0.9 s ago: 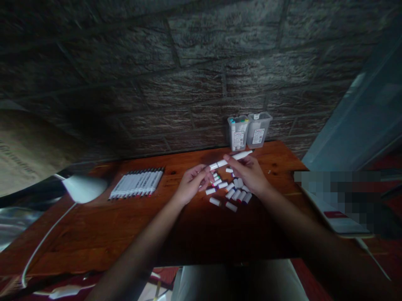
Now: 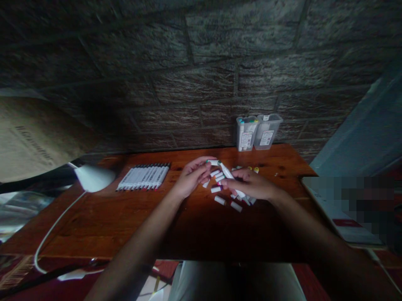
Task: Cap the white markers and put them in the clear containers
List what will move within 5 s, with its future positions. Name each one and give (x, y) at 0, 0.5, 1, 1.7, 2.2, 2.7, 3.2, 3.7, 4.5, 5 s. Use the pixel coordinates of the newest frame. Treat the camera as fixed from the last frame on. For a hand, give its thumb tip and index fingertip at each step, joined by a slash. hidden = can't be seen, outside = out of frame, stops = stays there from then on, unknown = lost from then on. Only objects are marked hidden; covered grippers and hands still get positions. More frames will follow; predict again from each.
white marker with green tip: (231, 179) (230, 185) (229, 182) (229, 187) (253, 165) (255, 169) (240, 170) (232, 184) (234, 182) (230, 179)
white cap with green end: (212, 162) (216, 169) (217, 165) (220, 167) (259, 153) (262, 157) (235, 156) (217, 167) (207, 172) (205, 173)
left hand: (213, 165)/(216, 160) (216, 170)/(220, 163) (213, 168)/(217, 159) (209, 163)/(217, 158) (194, 150)/(203, 149) (198, 154)/(204, 152) (202, 154)/(206, 154) (220, 171)/(221, 165) (210, 174)/(213, 172) (206, 170)/(209, 172)
right hand: (222, 182)/(224, 191) (220, 188)/(221, 196) (220, 185)/(216, 190) (221, 182)/(213, 181) (270, 137)/(262, 169) (269, 141)/(264, 171) (238, 152)/(230, 164) (221, 173)/(220, 181) (225, 176)/(220, 168) (228, 173)/(225, 167)

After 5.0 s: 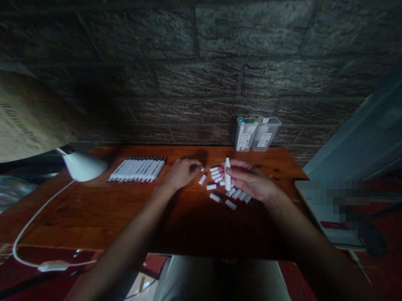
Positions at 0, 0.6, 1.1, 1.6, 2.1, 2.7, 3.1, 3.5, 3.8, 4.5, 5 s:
white marker with green tip: (227, 176) (227, 176) (227, 166) (218, 158) (208, 158) (199, 151) (196, 148) (196, 147) (196, 147) (195, 146) (204, 152)
white cap with green end: hidden hidden hidden hidden hidden (237, 151) (229, 157) (229, 159) (231, 156) (225, 158) (218, 163)
left hand: (203, 167)/(205, 168) (203, 170)/(204, 169) (209, 161)/(209, 160) (219, 170)/(220, 165) (210, 160)/(210, 157) (201, 152)/(202, 147) (198, 150)/(199, 145) (197, 149)/(198, 144) (197, 148)/(197, 144) (197, 148)/(197, 143) (206, 156)/(208, 149)
right hand: (227, 170)/(223, 164) (230, 166)/(225, 161) (230, 160)/(230, 156) (238, 153)/(233, 152) (240, 167)/(234, 165) (238, 155)/(236, 147) (231, 163)/(227, 156) (230, 163)/(230, 157) (231, 160)/(233, 153) (227, 160)/(229, 159) (221, 165)/(221, 169)

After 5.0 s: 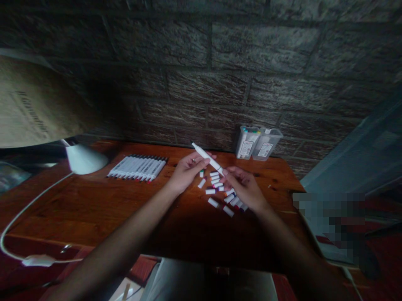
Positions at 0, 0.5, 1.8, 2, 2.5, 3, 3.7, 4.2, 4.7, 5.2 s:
white marker with green tip: (207, 158) (222, 164) (224, 160) (215, 166) (201, 160) (202, 155) (216, 168) (219, 175) (230, 189) (223, 184)
white cap with green end: (220, 170) hidden hidden hidden (208, 174) (196, 168) (204, 172) (206, 176) (213, 189) (206, 182)
white cap with green end: hidden hidden hidden hidden hidden (224, 173) (243, 161) (238, 173) (250, 190) (242, 186)
left hand: (210, 162)/(212, 155) (211, 163)/(210, 159) (214, 164)/(213, 169) (216, 166)/(215, 172) (201, 151)/(200, 158) (203, 154)/(205, 156) (216, 173)/(218, 170) (218, 182)/(221, 173) (227, 195)/(230, 191) (222, 189)/(225, 182)
right hand: (224, 173)/(222, 176) (226, 170)/(223, 177) (229, 168)/(226, 165) (220, 173)/(224, 173) (210, 180)/(220, 176) (224, 172)/(226, 166) (241, 164)/(240, 159) (236, 165)/(230, 175) (257, 153)/(245, 172) (250, 156)/(237, 172)

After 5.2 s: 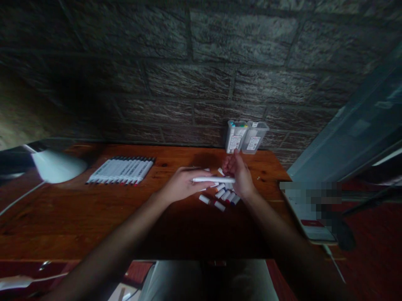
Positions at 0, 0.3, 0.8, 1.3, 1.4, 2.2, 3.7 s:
white marker with green tip: (214, 180) (206, 167) (206, 155) (210, 157) (212, 157) (209, 156) (241, 121)
white cap with green end: (197, 180) (192, 172) (185, 152) (190, 159) (191, 159) (186, 154) hidden
white cap with green end: (230, 181) (220, 162) (226, 158) (233, 155) (235, 154) (232, 157) (244, 113)
left hand: (213, 185)/(215, 177) (207, 174)/(207, 165) (195, 156)/(192, 151) (199, 164)/(196, 157) (201, 165)/(196, 159) (191, 158)/(190, 150) (185, 149)/(193, 151)
right hand: (239, 150)/(227, 167) (226, 159)/(227, 169) (228, 163)/(227, 155) (230, 159)/(233, 150) (230, 159)/(232, 150) (229, 163)/(231, 154) (238, 121)/(240, 126)

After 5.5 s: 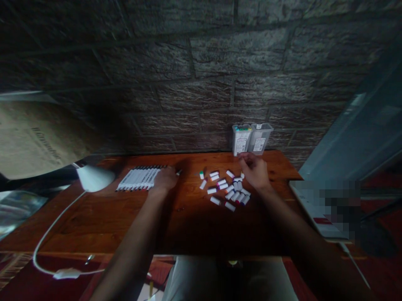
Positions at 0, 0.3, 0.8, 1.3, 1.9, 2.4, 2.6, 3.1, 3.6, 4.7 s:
white marker with pink tip: (172, 178) (177, 179) (195, 171) (202, 176) (202, 177) (202, 172) (202, 172) (204, 172) (211, 173) (251, 149)
white cap with pink end: hidden hidden (221, 184) (222, 188) (223, 183) (219, 170) (221, 169) (221, 180) (218, 178) (217, 175)
left hand: (178, 176)/(177, 177) (184, 173)/(184, 175) (195, 163)/(195, 160) (202, 167)/(204, 164) (202, 172)/(206, 163) (200, 167)/(203, 161) (201, 168)/(203, 161) (203, 168)/(205, 161) (210, 172)/(210, 166) (219, 174)/(219, 171)
right hand: (241, 158)/(237, 158) (238, 161)/(234, 160) (220, 183)/(217, 188) (222, 184)/(218, 184) (222, 184)/(219, 185) (219, 174)/(218, 162) (220, 173)/(219, 160) (220, 183)/(217, 182) (218, 177)/(220, 179) (249, 149)/(245, 152)

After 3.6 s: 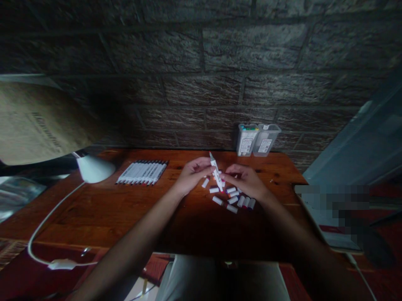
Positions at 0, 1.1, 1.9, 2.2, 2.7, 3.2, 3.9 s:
white marker with pink tip: (216, 171) (261, 150) (245, 179) (240, 180) (258, 167) (240, 181) (246, 177)
white cap with pink end: (222, 177) (222, 174) (214, 168) (215, 170) (208, 163) (210, 172) (201, 170)
left hand: (215, 171)/(215, 164) (224, 173)/(224, 170) (215, 162)/(212, 168) (216, 162)/(212, 171) (208, 156)/(210, 164) (211, 159)/(209, 174) (203, 155)/(204, 169)
right hand: (222, 177)/(224, 178) (259, 150)/(253, 152) (229, 171)/(227, 172) (227, 171)/(225, 173) (240, 161)/(239, 163) (222, 181)/(220, 176) (225, 179)/(222, 179)

